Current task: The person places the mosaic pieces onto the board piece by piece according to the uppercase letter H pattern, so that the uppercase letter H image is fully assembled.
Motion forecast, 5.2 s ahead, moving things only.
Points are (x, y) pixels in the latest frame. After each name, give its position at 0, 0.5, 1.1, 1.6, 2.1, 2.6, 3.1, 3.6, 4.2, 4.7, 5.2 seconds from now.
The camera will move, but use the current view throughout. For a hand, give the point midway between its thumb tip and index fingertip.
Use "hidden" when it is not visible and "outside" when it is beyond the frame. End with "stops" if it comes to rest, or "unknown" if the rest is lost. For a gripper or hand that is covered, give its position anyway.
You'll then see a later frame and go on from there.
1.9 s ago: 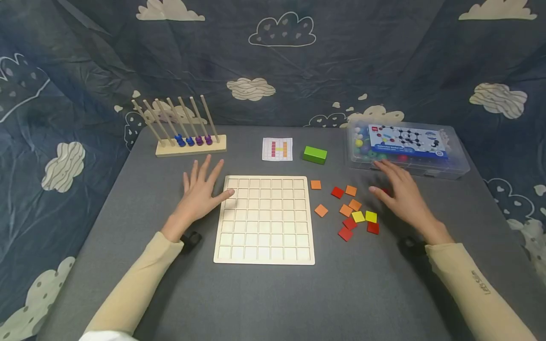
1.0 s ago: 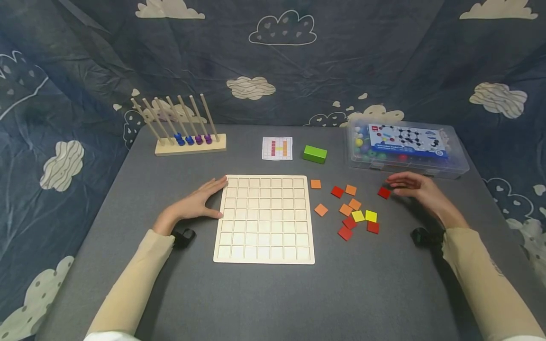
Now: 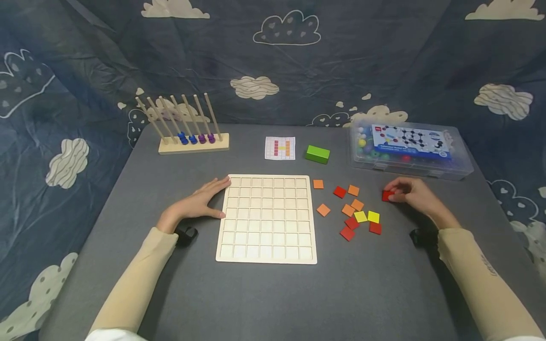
red square tile: (387, 196) (348, 183) (267, 189) (256, 191) stops
red square tile: (340, 192) (340, 192) (340, 192) (340, 192) (340, 192) (340, 192) (340, 192) (339, 192) (293, 193) (255, 202) (255, 202)
right hand: (393, 193) (354, 178) (275, 184) (264, 188) (294, 178) (349, 178) (349, 186) (349, 189) (301, 190) (266, 198) (267, 197)

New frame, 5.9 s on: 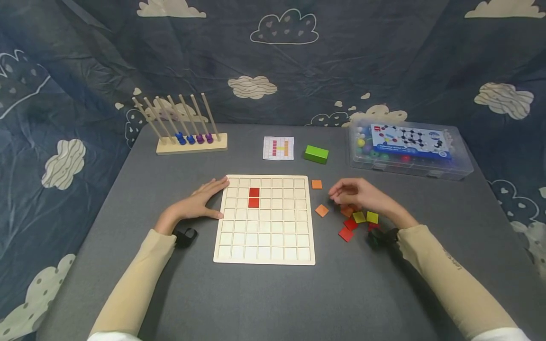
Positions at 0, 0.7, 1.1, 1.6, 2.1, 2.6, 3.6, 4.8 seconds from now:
red square tile: (346, 234) (346, 234) (345, 234) (332, 227) (282, 213) (255, 214) stops
right hand: (338, 197) (352, 227) (350, 233) (337, 223) (291, 207) (265, 208) (293, 204) (380, 226)

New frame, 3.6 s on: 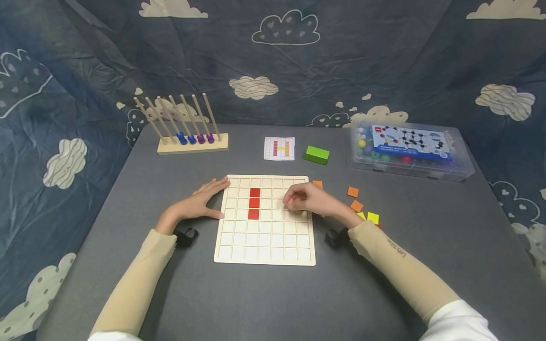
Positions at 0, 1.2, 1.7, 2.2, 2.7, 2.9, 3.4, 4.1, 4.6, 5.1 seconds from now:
red square tile: hidden (373, 229) (368, 228) (314, 217) (266, 219) (256, 224) stops
right hand: (294, 205) (381, 227) (374, 224) (321, 212) (275, 215) (266, 219) (262, 220) (318, 210) (363, 209) (357, 223)

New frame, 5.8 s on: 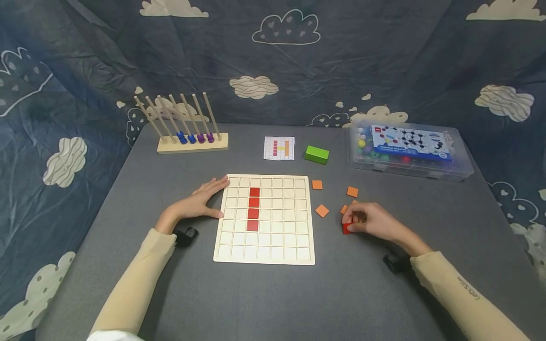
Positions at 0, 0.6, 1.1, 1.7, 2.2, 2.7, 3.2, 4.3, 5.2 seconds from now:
red square tile: (347, 228) (287, 231) (252, 239) stops
yellow square tile: (359, 218) (359, 218) (359, 218) (359, 218) (359, 218) (359, 218) (358, 218) (292, 210) (265, 214)
right hand: (351, 225) (293, 226) (260, 233) (270, 226) (337, 205) (375, 204) (367, 217) (302, 206) (280, 207)

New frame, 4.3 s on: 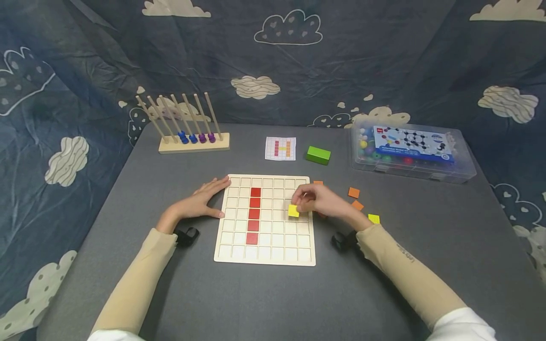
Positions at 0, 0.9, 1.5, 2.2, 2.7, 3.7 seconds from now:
yellow square tile: (293, 210) (266, 215) stops
yellow square tile: (375, 219) (375, 219) (375, 219) (375, 219) (375, 220) (295, 213)
right hand: (303, 206) (281, 207) (351, 199) (382, 211) (378, 219) (303, 208)

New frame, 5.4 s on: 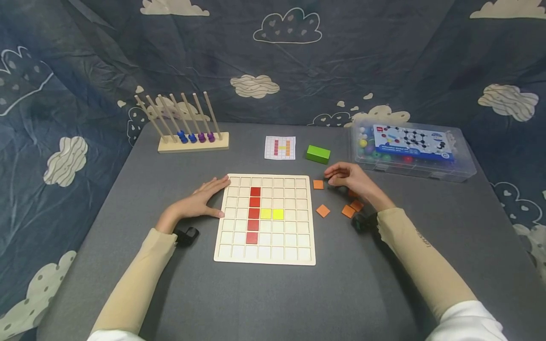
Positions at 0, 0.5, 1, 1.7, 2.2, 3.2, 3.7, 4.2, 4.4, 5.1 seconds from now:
orange square tile: (318, 185) (318, 185) (313, 185) (289, 193) stops
orange square tile: (323, 210) (323, 210) (323, 210) (323, 210) (323, 210) (323, 210) (324, 209) (310, 202) (292, 203) (290, 203)
right hand: (333, 177) (325, 184) (319, 180) (297, 189) (311, 185) (336, 200) (331, 208) (317, 199) (301, 198) (308, 194)

